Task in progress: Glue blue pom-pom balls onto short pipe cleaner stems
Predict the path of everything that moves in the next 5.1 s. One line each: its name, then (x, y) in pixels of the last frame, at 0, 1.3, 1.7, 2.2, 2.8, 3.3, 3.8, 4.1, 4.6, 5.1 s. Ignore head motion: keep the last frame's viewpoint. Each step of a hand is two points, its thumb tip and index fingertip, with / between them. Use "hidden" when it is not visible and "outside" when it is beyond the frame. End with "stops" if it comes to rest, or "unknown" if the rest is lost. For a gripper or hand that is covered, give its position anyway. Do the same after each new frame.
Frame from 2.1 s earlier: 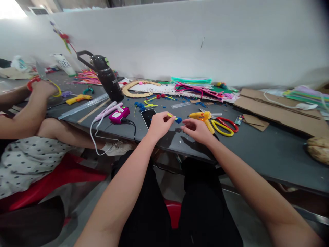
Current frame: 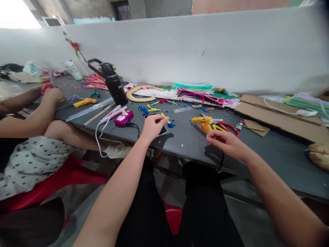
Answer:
yellow pipe cleaner stem with blue pom-poms: (168, 121) (175, 123) (175, 123) (175, 123) (176, 123) (175, 123) (175, 120) (178, 121) stops
left hand: (169, 118)/(168, 124) (176, 120)/(174, 126) (177, 120)/(173, 127) (177, 120)/(174, 127) (177, 120)/(174, 128) (177, 119)/(174, 126) (176, 116)/(174, 123) (179, 118)/(177, 123) (179, 118)/(177, 122) (179, 120)/(177, 125)
right hand: (208, 141)/(207, 142) (200, 141)/(198, 141) (199, 141)/(198, 142) (199, 141)/(199, 142) (199, 140)/(199, 142) (200, 140)/(199, 142) (201, 138)/(201, 138) (204, 136)/(203, 135) (203, 135)/(204, 136) (186, 126)/(186, 127)

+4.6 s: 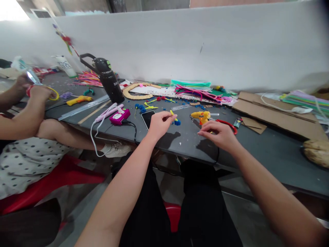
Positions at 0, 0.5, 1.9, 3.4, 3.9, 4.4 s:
left hand: (177, 116)/(175, 120) (177, 118)/(174, 123) (181, 120)/(176, 128) (179, 117)/(177, 122) (181, 118)/(179, 119) (183, 122)/(179, 119)
right hand: (201, 133)/(202, 134) (184, 124)/(184, 125) (184, 126)/(181, 127) (184, 122)/(182, 121) stops

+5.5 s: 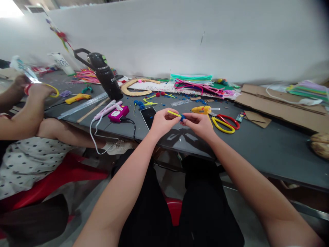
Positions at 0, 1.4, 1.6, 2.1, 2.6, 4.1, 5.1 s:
yellow pipe cleaner stem with blue pom-poms: (178, 115) (179, 114) (179, 115) (180, 114) (182, 114) (181, 114) (149, 106)
left hand: (182, 119)/(179, 115) (183, 122)/(182, 118) (182, 121)/(181, 119) (185, 121)/(180, 118) (185, 122)/(182, 119) (183, 121)/(183, 116) (155, 110)/(153, 108)

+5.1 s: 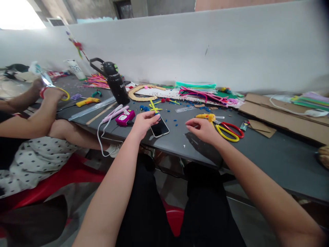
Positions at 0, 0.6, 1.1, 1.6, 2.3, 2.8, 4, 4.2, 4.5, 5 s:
yellow pipe cleaner stem with blue pom-poms: (156, 112) (158, 119) (170, 121) (180, 118) (179, 118) (181, 118) (180, 118) (180, 118) (179, 118) (174, 112)
yellow hot glue gun: (208, 118) (208, 118) (208, 118) (208, 120) (205, 122) stops
left hand: (161, 116)/(159, 114) (163, 124)/(163, 121) (174, 126)/(175, 123) (183, 128)/(185, 123) (184, 128)/(183, 123) (186, 127)/(185, 123) (186, 126)/(185, 123) (186, 127)/(185, 123) (186, 127)/(185, 123) (182, 120)/(179, 118)
right hand: (187, 127)/(185, 126) (176, 120)/(175, 121) (188, 131)/(186, 129) (210, 130)/(213, 128) (199, 129)/(199, 129) stops

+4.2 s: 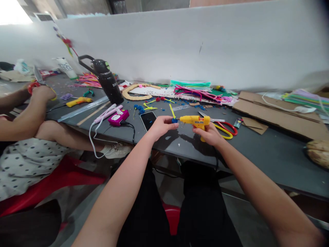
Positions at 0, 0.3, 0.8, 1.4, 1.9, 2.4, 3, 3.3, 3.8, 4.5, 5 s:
yellow pipe cleaner stem with blue pom-poms: (174, 117) (174, 117) (168, 111) (169, 112) (174, 115) (174, 115) (173, 117) (174, 116) (174, 115) (176, 118) (177, 118)
left hand: (180, 126)/(179, 122) (180, 126)/(179, 122) (176, 119)/(174, 117) (174, 120)/(171, 115) (180, 123)/(177, 120) (178, 124)/(177, 122) (178, 125)/(176, 122) (179, 125)/(177, 123) (179, 125)/(177, 119) (182, 127)/(179, 122) (183, 128)/(181, 124)
right hand: (194, 129)/(193, 129) (193, 129)/(193, 129) (194, 129)/(194, 128) (199, 123)/(203, 124) (199, 134)/(194, 127) (182, 128)/(181, 124) (181, 125)/(180, 123) (181, 124)/(181, 124) (180, 124)/(180, 125) (183, 122)/(183, 122) (183, 122)/(183, 123)

